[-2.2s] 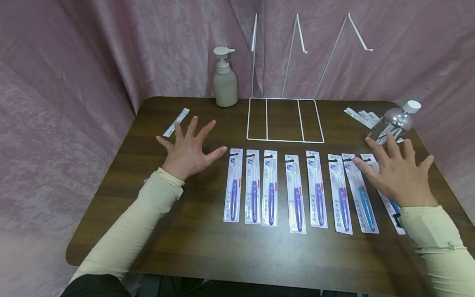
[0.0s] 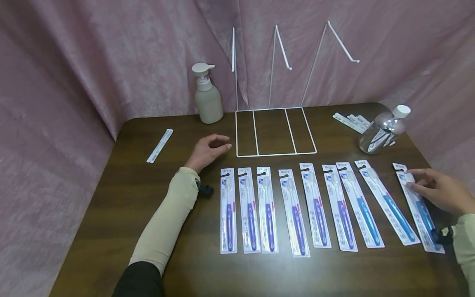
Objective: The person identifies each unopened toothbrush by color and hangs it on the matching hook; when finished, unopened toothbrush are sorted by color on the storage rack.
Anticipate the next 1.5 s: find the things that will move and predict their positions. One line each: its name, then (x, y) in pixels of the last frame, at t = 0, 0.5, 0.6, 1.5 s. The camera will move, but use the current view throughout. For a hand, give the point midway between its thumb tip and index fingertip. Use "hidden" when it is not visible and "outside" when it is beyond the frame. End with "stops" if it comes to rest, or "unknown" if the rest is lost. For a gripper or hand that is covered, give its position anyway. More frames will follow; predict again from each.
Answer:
packaged blue toothbrush: (419, 208) (425, 206) (426, 198) (345, 104)
left hand: (228, 144) (234, 152) (235, 152) (237, 155)
right hand: (408, 180) (414, 174) (420, 166) (359, 78)

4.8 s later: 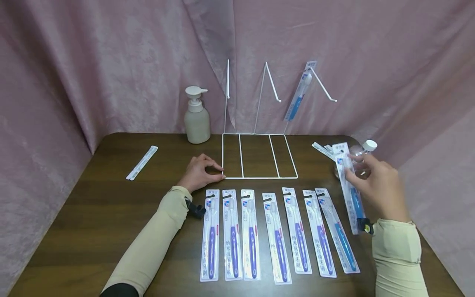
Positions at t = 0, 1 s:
packaged blue toothbrush: (350, 189) (313, 127)
right hand: (343, 165) (323, 110)

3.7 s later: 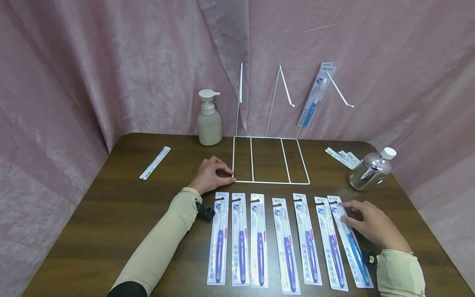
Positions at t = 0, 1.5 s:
packaged blue toothbrush: (350, 241) (335, 140)
right hand: (337, 212) (345, 120)

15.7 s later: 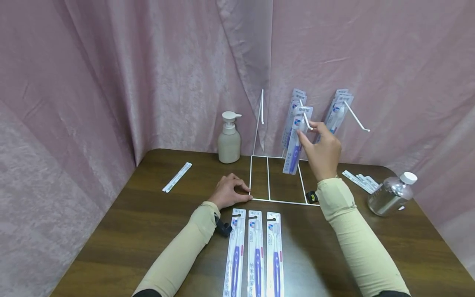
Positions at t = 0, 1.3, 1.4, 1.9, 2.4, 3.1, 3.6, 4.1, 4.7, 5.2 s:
packaged purple toothbrush: (298, 141) (294, 126) stops
packaged purple toothbrush: (275, 258) (275, 258) (275, 258) (275, 258) (276, 258) (278, 241) (291, 199) (309, 163) (299, 146) (295, 133)
right hand: (300, 128) (291, 168) (284, 185) (275, 226) (273, 228) (275, 210) (291, 180) (313, 143) (304, 129) (301, 121)

